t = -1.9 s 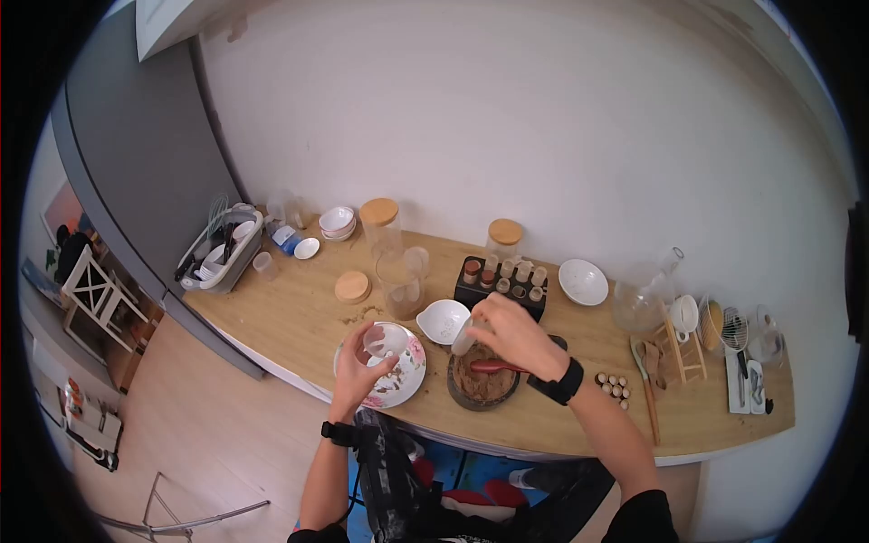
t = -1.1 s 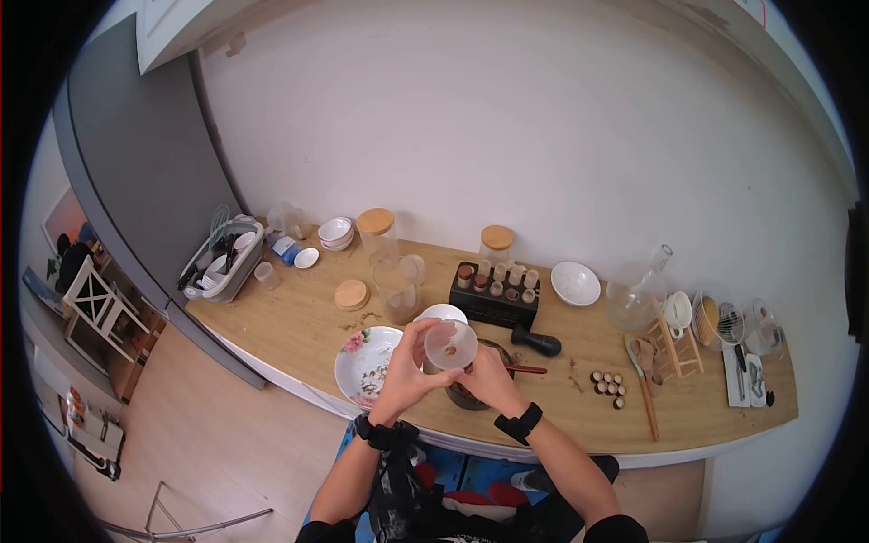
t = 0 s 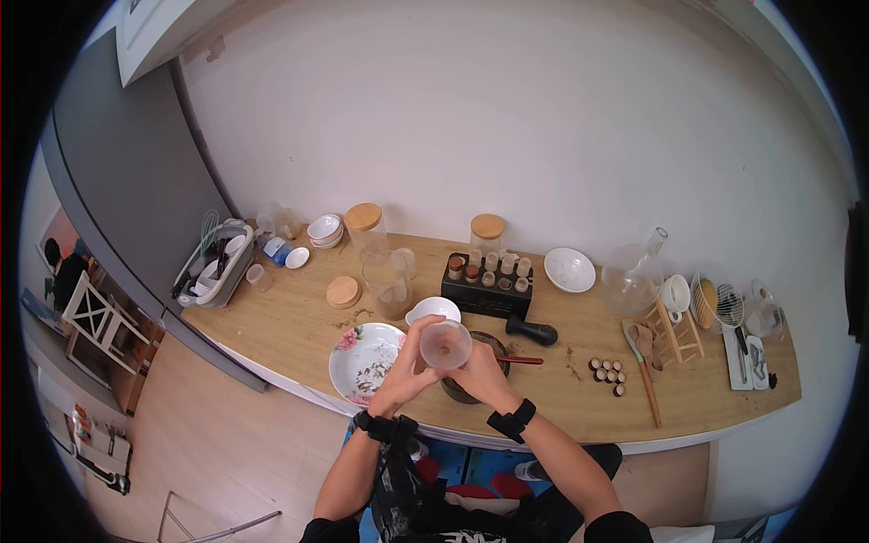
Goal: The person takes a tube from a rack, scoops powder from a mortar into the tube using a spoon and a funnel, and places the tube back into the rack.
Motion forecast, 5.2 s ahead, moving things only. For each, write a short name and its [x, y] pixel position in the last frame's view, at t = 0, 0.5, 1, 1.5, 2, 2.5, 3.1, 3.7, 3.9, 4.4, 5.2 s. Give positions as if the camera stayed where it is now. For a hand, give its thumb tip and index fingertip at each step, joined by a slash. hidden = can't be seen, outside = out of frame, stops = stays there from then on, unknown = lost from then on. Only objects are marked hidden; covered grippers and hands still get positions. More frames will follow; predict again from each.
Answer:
red spoon: [516, 360] [516, 360] [516, 360] [496, 355] [497, 360] [513, 356] [523, 341] [480, 335] [481, 332] [484, 337] [501, 337]
right hand: [442, 365]/[443, 342] [442, 366]/[445, 345] [503, 348]/[513, 327] [514, 363]/[517, 348] [490, 359]/[488, 353] [511, 344]/[515, 350] [535, 319]/[534, 330] [488, 294]/[489, 309] [486, 295]/[485, 304] [488, 304]/[488, 310] [510, 325]/[509, 324]

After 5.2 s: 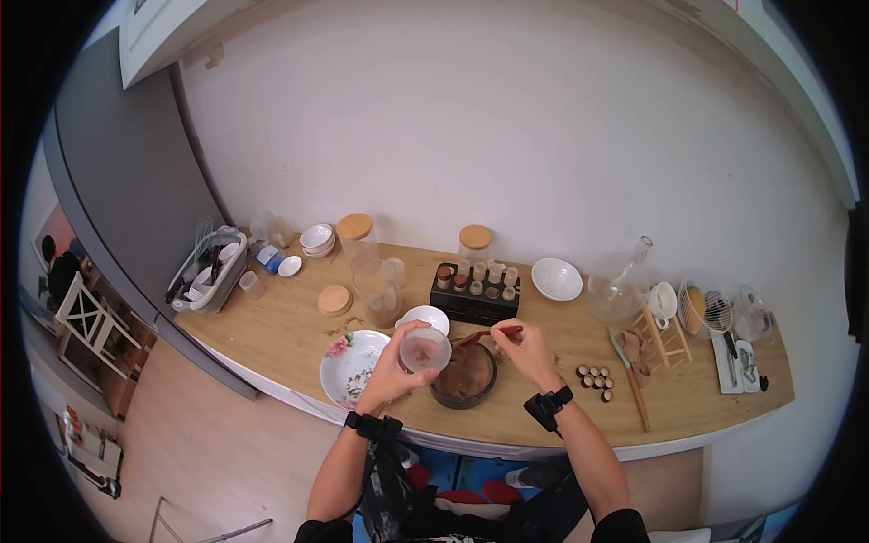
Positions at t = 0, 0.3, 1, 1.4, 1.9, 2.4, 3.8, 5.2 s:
red spoon: [482, 335] [481, 341] [500, 349] [500, 309] [476, 315] [473, 315] [494, 313] [510, 336]
right hand: [496, 331]/[495, 330] [490, 339]/[490, 339] [506, 336]/[503, 348] [517, 288]/[514, 300] [486, 295]/[483, 305] [484, 296]/[483, 306] [514, 301]/[511, 305] [523, 321]/[521, 330]

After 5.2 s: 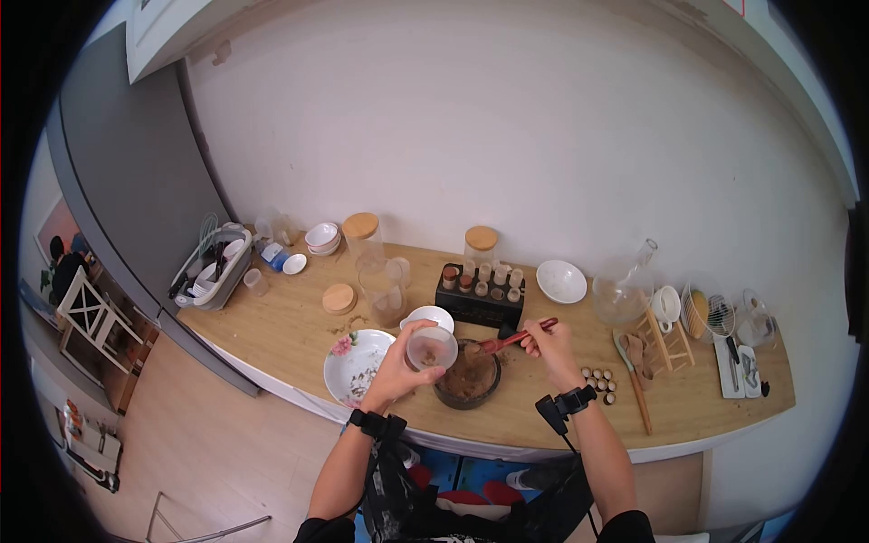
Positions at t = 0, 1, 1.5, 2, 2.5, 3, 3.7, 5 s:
clear plastic funnel: [432, 350] [431, 351] [433, 351] [434, 349] [431, 349] [430, 348] [432, 348] [384, 333]
red spoon: [515, 337] [478, 318] [470, 325] [466, 332] [507, 320] [495, 361] [507, 367] [507, 367]
left hand: [444, 372]/[434, 326] [446, 372]/[434, 325] [446, 371]/[436, 325] [445, 371]/[436, 327] [444, 372]/[435, 326] [443, 372]/[434, 326] [446, 372]/[434, 324] [414, 350]/[387, 315]
right hand: [528, 322]/[526, 331] [490, 301]/[489, 310] [484, 312]/[483, 315] [475, 326]/[473, 329] [529, 314]/[526, 314] [508, 360]/[506, 356] [458, 375]/[467, 346] [429, 373]/[436, 357]

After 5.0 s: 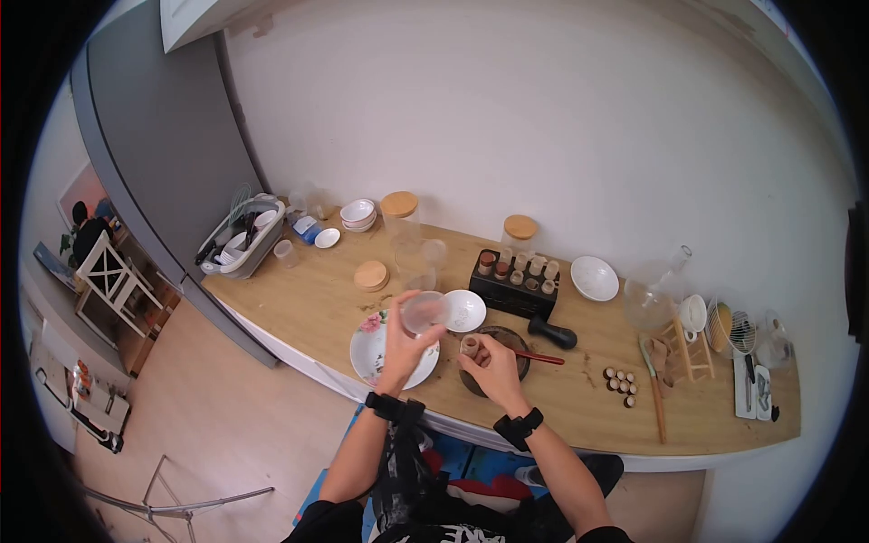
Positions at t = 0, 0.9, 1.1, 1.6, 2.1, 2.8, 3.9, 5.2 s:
clear plastic funnel: [424, 312] [400, 350] stops
clear glass tube: [470, 348] [484, 333] [487, 334] [491, 322] [475, 324] [478, 320] [490, 319] [409, 252]
left hand: [450, 332]/[425, 295] [415, 365]/[385, 343] [413, 364]/[384, 341] [402, 354]/[379, 336] [399, 352]/[394, 349] [403, 360]/[402, 357] [467, 322]/[481, 323] [404, 243]/[388, 233]
right hand: [461, 358]/[470, 342] [479, 332]/[490, 318] [481, 333]/[492, 320] [485, 320]/[494, 309] [468, 325]/[476, 312] [468, 330]/[478, 312] [498, 322]/[510, 298] [550, 380]/[549, 380]

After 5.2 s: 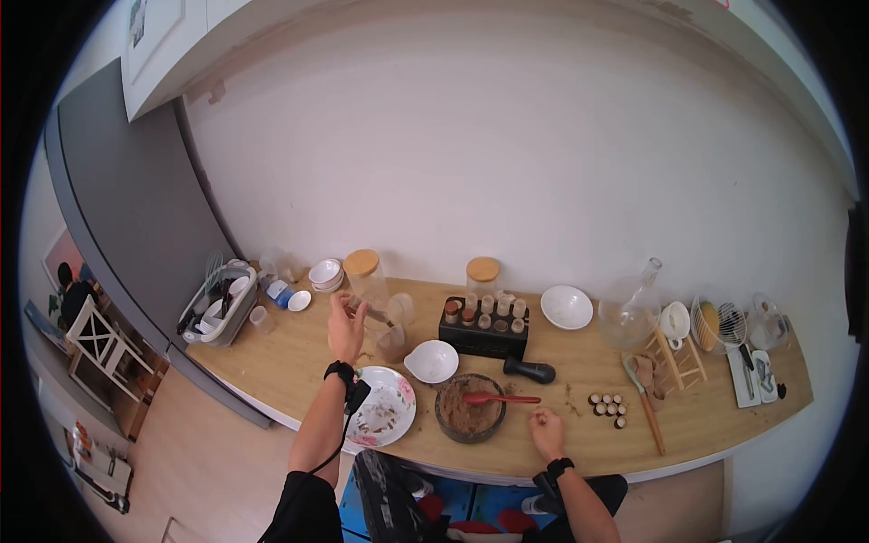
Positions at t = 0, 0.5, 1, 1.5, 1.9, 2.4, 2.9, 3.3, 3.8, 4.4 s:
clear glass tube: [371, 312] [376, 316] [372, 305] [369, 299] [351, 300] [346, 302] [395, 325] [465, 297] [505, 315] [501, 312]
left hand: [365, 304]/[348, 296] [376, 306]/[363, 292] [380, 307]/[368, 299] [380, 299]/[369, 292] [363, 298]/[347, 285] [358, 298]/[343, 291] [368, 331]/[368, 331] [370, 343]/[373, 343] [369, 378]/[372, 378] [372, 385]/[377, 387]
right hand: [532, 416]/[532, 416] [532, 416]/[531, 418] [530, 417]/[529, 417] [533, 416]/[532, 418] [549, 411]/[546, 409] [575, 367]/[573, 369] [412, 331]/[425, 301] [469, 292]/[474, 286] [506, 308]/[512, 300] [499, 326]/[501, 315]

